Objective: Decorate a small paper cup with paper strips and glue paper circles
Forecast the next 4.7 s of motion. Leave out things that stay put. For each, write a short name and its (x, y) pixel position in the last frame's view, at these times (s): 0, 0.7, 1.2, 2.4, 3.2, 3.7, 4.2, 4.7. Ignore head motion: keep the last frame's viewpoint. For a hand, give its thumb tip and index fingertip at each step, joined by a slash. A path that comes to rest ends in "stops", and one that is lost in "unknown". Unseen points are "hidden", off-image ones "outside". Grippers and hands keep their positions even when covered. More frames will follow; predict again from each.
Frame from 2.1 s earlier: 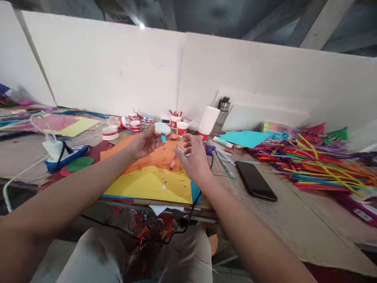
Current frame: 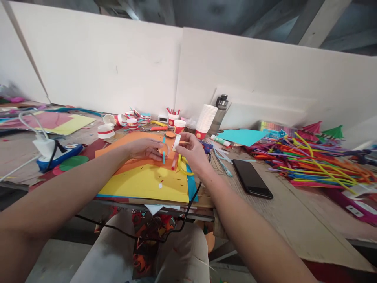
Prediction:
white round paper cup base: (177, 142) (177, 141) (176, 141) (174, 146) (174, 143) (169, 141) (163, 135) (159, 130)
small cup with orange circle and blue strips: (164, 149) (158, 150) (152, 152) stops
blue hot glue gun: (207, 147) (207, 147) (207, 147) (207, 147) (207, 147) (207, 147) (203, 144) (217, 119)
right hand: (175, 147)/(179, 136) (175, 146)/(178, 133) (172, 146)/(180, 135) (178, 144)/(177, 146) (179, 144)/(179, 140) (206, 137)/(208, 134) (198, 146)/(201, 145) (209, 134)/(213, 132)

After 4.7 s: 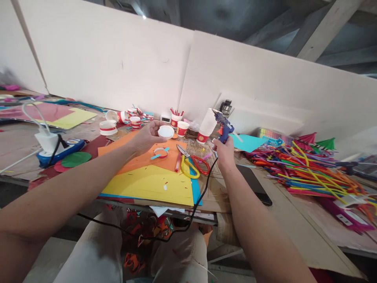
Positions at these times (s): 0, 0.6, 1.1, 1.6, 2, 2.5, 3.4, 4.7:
blue hot glue gun: (223, 124) (207, 133) (202, 134) (201, 134) stops
left hand: (169, 140)/(166, 126) (168, 138)/(165, 125) (167, 137)/(164, 124) (167, 139)/(164, 124) (167, 140)/(165, 124) (168, 142)/(167, 125) (169, 144)/(167, 128) (172, 149)/(169, 131)
right hand: (214, 139)/(217, 136) (198, 142)/(203, 137) (196, 145)/(200, 141) (194, 145)/(197, 141) (193, 145)/(198, 141) (193, 145)/(198, 141) (194, 145)/(198, 141) (192, 145)/(195, 140)

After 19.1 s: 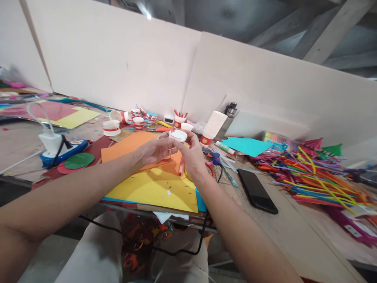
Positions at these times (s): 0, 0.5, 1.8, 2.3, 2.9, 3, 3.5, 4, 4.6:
white round paper cup base: (178, 136) (185, 142) (186, 140) (185, 141) (180, 145) stops
small cup with orange circle and blue strips: (164, 155) (163, 155) (173, 147) stops
left hand: (176, 140)/(177, 137) (160, 153)/(157, 153) (173, 149)/(172, 145) (173, 146)/(176, 140) (173, 151)/(179, 138) (173, 151)/(179, 137) (174, 153)/(179, 136) stops
right hand: (175, 141)/(183, 131) (180, 147)/(185, 138) (188, 141)/(187, 139) (185, 140)/(186, 139) (178, 147)/(181, 142) (177, 147)/(181, 143) stops

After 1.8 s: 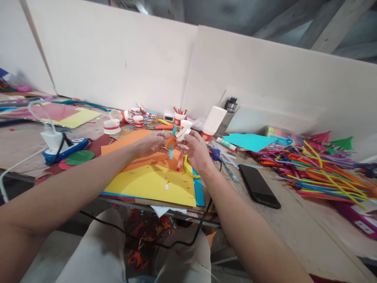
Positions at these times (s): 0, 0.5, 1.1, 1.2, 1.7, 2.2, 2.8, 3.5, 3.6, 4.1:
white round paper cup base: (183, 134) (182, 136) (177, 139) stops
left hand: (170, 144)/(170, 140) (170, 140)/(174, 135) (171, 145)/(177, 133) (170, 145)/(177, 132) (171, 148)/(177, 131) (171, 149)/(177, 132) (171, 149)/(176, 133) (172, 149)/(176, 133) (171, 150)/(176, 133) (172, 150)/(171, 137)
right hand: (185, 135)/(184, 134) (182, 134)/(183, 133) (175, 141)/(179, 137) stops

